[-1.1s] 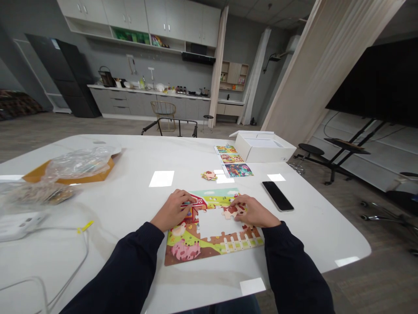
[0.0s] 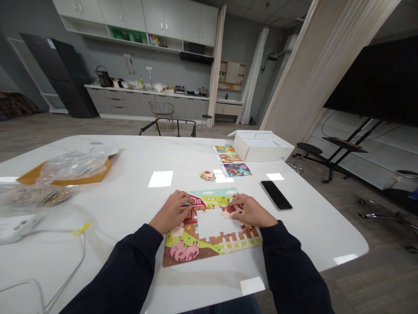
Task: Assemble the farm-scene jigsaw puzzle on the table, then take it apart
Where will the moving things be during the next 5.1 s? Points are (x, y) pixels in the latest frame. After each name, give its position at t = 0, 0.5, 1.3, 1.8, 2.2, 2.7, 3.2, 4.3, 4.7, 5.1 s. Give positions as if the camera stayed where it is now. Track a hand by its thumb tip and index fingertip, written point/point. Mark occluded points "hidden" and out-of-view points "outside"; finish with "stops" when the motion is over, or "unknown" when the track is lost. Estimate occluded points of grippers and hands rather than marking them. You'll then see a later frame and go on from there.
cream and brown puzzle piece: hidden hidden (209, 173) (219, 195) (220, 214) (220, 209) (235, 197) (242, 217) (238, 222) (234, 225)
right hand: (232, 216)/(228, 209) (231, 214)/(229, 210) (207, 179)/(209, 175) (219, 199)/(218, 192) (221, 219)/(219, 211) (224, 214)/(222, 203) (237, 202)/(237, 190) (246, 223)/(244, 212) (242, 229)/(239, 216) (240, 232)/(235, 222)

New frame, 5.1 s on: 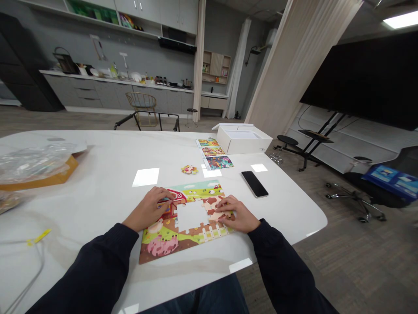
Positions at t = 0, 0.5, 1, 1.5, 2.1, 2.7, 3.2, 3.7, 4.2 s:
cow-face puzzle piece: hidden hidden hidden (189, 170) (190, 167) (180, 198) stops
left hand: (171, 200)/(174, 200) (170, 200)/(174, 200) (170, 201)/(174, 201) (167, 199)/(172, 200) (166, 199)/(171, 199) (180, 204)/(178, 192) (179, 202)/(176, 193) stops
right hand: (219, 221)/(214, 212) (220, 219)/(212, 213) (226, 203)/(221, 195) (192, 178)/(194, 166) (189, 173)/(188, 163) (187, 200)/(182, 189) stops

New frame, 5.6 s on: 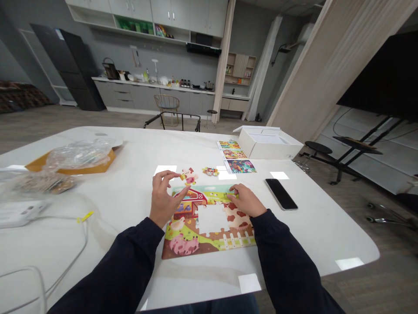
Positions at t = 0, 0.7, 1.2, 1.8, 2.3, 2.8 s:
cow-face puzzle piece: (189, 177) (217, 207) stops
left hand: (187, 185)/(181, 176) (212, 210)/(212, 200) (214, 215)/(213, 206) (215, 217)/(217, 209) (176, 198)/(174, 199) (175, 193)/(175, 194)
right hand: (229, 196)/(230, 192) (228, 195)/(230, 191) (225, 198)/(226, 191) (221, 204)/(224, 191) (224, 201)/(224, 189) (216, 178)/(215, 169)

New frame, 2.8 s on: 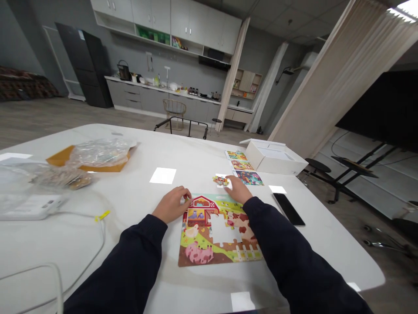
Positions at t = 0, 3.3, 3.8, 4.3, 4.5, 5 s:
farmer-face puzzle piece: (221, 180) (223, 207) (222, 207) (222, 207) (221, 206) (219, 209)
right hand: (228, 188)/(227, 179) (229, 214)/(229, 199) stops

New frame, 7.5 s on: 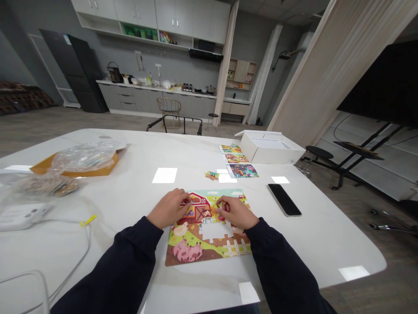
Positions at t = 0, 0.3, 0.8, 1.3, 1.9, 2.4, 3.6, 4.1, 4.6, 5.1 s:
teal overalls puzzle piece: (212, 175) (212, 175) (212, 174) (209, 206) (212, 213) (207, 227) (200, 228) stops
yellow-green puzzle piece: hidden hidden hidden (210, 175) (210, 175) (210, 175) (210, 175) (208, 174) (223, 184) (227, 222)
left hand: (192, 203)/(191, 204) (188, 199)/(186, 202) (188, 196)/(186, 199) (206, 217)/(207, 205) (206, 218)/(208, 214) (204, 243)/(210, 234) (201, 221)/(198, 222) (194, 205)/(192, 208) (196, 207)/(193, 210) (217, 230)/(221, 226)
right hand: (216, 210)/(217, 207) (216, 192)/(215, 183) (216, 178)/(216, 171) (219, 212)/(215, 198) (219, 218)/(215, 205) (216, 225)/(216, 216) (217, 224)/(215, 218) (211, 179)/(210, 173) (228, 190)/(229, 183) (236, 229)/(229, 216)

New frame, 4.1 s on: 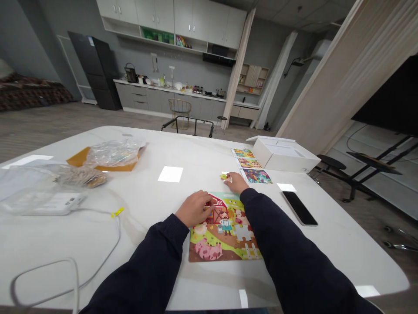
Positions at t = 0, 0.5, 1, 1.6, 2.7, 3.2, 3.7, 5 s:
yellow-green puzzle piece: (224, 177) (243, 188) (249, 224) (247, 232) (236, 228) stops
left hand: (214, 206)/(212, 208) (215, 208)/(213, 210) (238, 232)/(241, 228) (242, 244)/(244, 242) (205, 224)/(210, 200) (198, 219)/(202, 197) (197, 210)/(198, 192) (195, 194)/(197, 188)
right hand: (226, 181)/(226, 176) (246, 194)/(247, 187) (255, 233)/(248, 219) (248, 241)/(248, 230) (250, 222)/(246, 206) (243, 212)/(243, 203) (245, 203)/(244, 195) (248, 195)/(247, 189)

